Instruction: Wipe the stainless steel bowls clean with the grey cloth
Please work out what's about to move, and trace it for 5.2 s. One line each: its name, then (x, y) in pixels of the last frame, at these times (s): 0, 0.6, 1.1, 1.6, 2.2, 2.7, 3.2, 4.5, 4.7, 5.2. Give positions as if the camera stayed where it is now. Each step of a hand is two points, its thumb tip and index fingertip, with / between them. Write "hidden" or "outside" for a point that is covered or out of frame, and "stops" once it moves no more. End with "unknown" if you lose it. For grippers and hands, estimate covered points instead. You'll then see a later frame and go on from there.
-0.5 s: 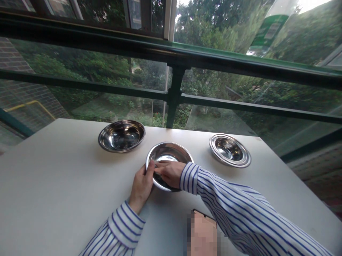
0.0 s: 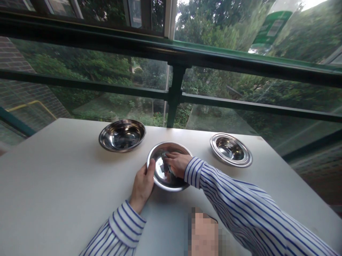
grey cloth: (171, 166) (171, 168) (167, 180) (161, 176) (166, 181) (173, 160) (163, 177) (171, 177) (172, 176) (174, 157)
left hand: (154, 162)/(159, 167) (154, 161)/(159, 170) (154, 162)/(156, 174) (153, 161)/(156, 175) (152, 161)/(159, 173) (154, 162)/(159, 166) (153, 161)/(157, 175) (153, 161)/(159, 172) (153, 161)/(159, 172) (156, 162)/(159, 166)
right hand: (168, 168)/(163, 162) (168, 173)/(164, 167) (164, 184)/(162, 183) (165, 180)/(158, 185) (173, 185)/(167, 190) (171, 167)/(167, 159) (167, 183)/(161, 186) (179, 181)/(169, 187) (179, 181)/(169, 185) (170, 168)/(168, 160)

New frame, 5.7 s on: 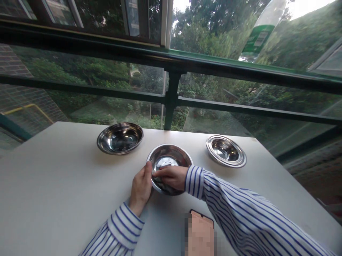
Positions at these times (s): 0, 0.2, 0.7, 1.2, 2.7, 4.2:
grey cloth: (161, 180) (172, 170) (174, 170) (178, 179) (180, 192) (163, 193)
left hand: (150, 163)/(155, 177) (150, 163)/(156, 174) (153, 163)/(151, 157) (171, 161)/(173, 157) (151, 180)/(155, 184) (154, 181)/(156, 186)
right hand: (160, 178)/(152, 177) (169, 167)/(160, 161) (175, 168)/(172, 153) (178, 174)/(174, 157) (189, 202)/(176, 185) (163, 199)/(160, 196)

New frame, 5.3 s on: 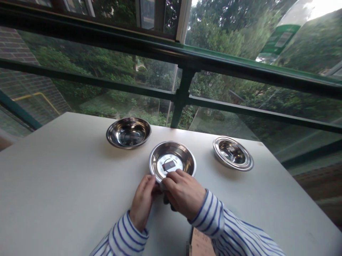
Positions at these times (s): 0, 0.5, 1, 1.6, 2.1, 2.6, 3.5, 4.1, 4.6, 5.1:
round stainless steel bowl with sticker: (172, 165) (172, 164) (173, 166) (173, 165) (173, 166) (173, 166) (174, 169) (175, 169) (179, 172) (178, 172)
grey cloth: (169, 193) (179, 188) (190, 183) (188, 185) (186, 189) (193, 181) (199, 182) (183, 147) (187, 148) (171, 146)
left hand: (159, 177)/(160, 179) (164, 180)/(158, 176) (160, 178)/(156, 178) (160, 178)/(156, 177) (158, 178)/(154, 176) (159, 179)/(146, 165) (161, 179)/(150, 167) (161, 177)/(152, 166) (164, 178)/(159, 168) (161, 175)/(158, 167)
right hand: (168, 191)/(166, 188) (181, 196)/(173, 185) (193, 192)/(184, 183) (192, 195)/(182, 185) (193, 198)/(183, 187) (197, 190)/(189, 179) (201, 181)/(193, 175) (182, 152)/(178, 153) (186, 154)/(181, 154) (173, 152)/(168, 154)

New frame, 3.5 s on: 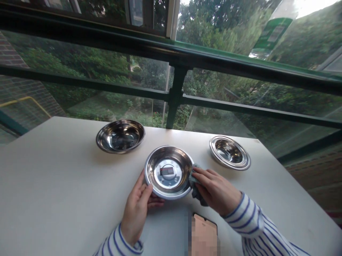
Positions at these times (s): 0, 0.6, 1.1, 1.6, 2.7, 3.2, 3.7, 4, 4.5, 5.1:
grey cloth: (197, 184) (180, 148) (183, 149) (168, 147) (184, 189) (188, 186) (200, 174) (211, 188) (215, 185) (211, 187)
left hand: (157, 184)/(146, 171) (156, 181)/(148, 170) (160, 182)/(155, 171) (157, 179)/(155, 170) (144, 173)/(141, 166) (190, 194)/(183, 168) (195, 166)/(194, 161) (201, 180)/(195, 159) (222, 168)/(215, 161) (202, 157)/(181, 139)
right hand: (199, 183)/(191, 177) (179, 153)/(175, 154) (183, 155)/(178, 156) (169, 154)/(165, 155) (176, 178)/(167, 169) (196, 175)/(186, 160) (230, 162)/(214, 168) (242, 164)/(229, 171) (231, 174)/(232, 159) (241, 172)/(232, 154)

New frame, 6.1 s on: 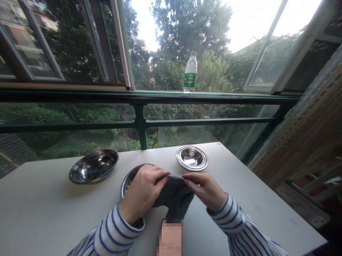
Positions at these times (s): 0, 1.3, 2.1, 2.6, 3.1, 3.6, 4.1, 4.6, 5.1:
round stainless steel bowl with sticker: (142, 186) (142, 186) (142, 186) (142, 186) (142, 186) (145, 187) (144, 183) (148, 178) (148, 162)
grey cloth: (175, 196) (168, 181) (166, 189) (165, 193) (171, 192) (184, 186) (182, 189) (176, 177) (154, 169)
left hand: (168, 177)/(173, 177) (153, 160)/(154, 157) (169, 185)/(170, 177) (163, 182)/(163, 174) (171, 189)/(168, 175) (153, 213)/(156, 200) (151, 202)/(158, 193) (146, 174)/(148, 170) (142, 159)/(147, 155)
right hand: (184, 181)/(178, 179) (184, 177)/(181, 180) (177, 190)/(175, 163) (183, 192)/(172, 192) (175, 194)/(173, 170) (186, 181)/(187, 175) (183, 184)/(182, 175) (178, 175)/(177, 166) (155, 178)/(149, 159)

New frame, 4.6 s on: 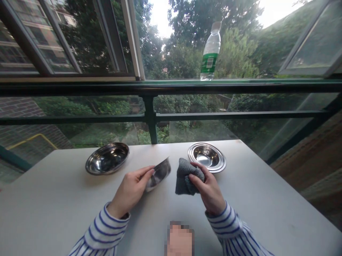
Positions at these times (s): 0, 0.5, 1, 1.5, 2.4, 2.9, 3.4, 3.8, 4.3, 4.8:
round stainless steel bowl with sticker: (157, 176) (156, 159) (159, 156) (162, 161) (160, 161) (164, 162) stops
grey cloth: (188, 177) (163, 168) (162, 161) (165, 164) (164, 167) (167, 165) (166, 169) (172, 167) (176, 165) (178, 162)
left hand: (155, 172)/(157, 167) (151, 156)/(156, 151) (153, 157)/(159, 152) (159, 160)/(165, 156) (156, 158)/(161, 156) (159, 161)/(164, 157) (162, 162)/(167, 157) (164, 163)/(169, 160) (163, 164)/(169, 161) (161, 162)/(168, 159)
right hand: (189, 175)/(189, 164) (164, 178)/(158, 157) (166, 172)/(158, 156) (165, 171)/(161, 157) (162, 176)/(158, 163) (164, 175)/(160, 160) (165, 176)/(160, 162) (172, 170)/(166, 159) (175, 168)/(168, 157) (175, 167)/(167, 155)

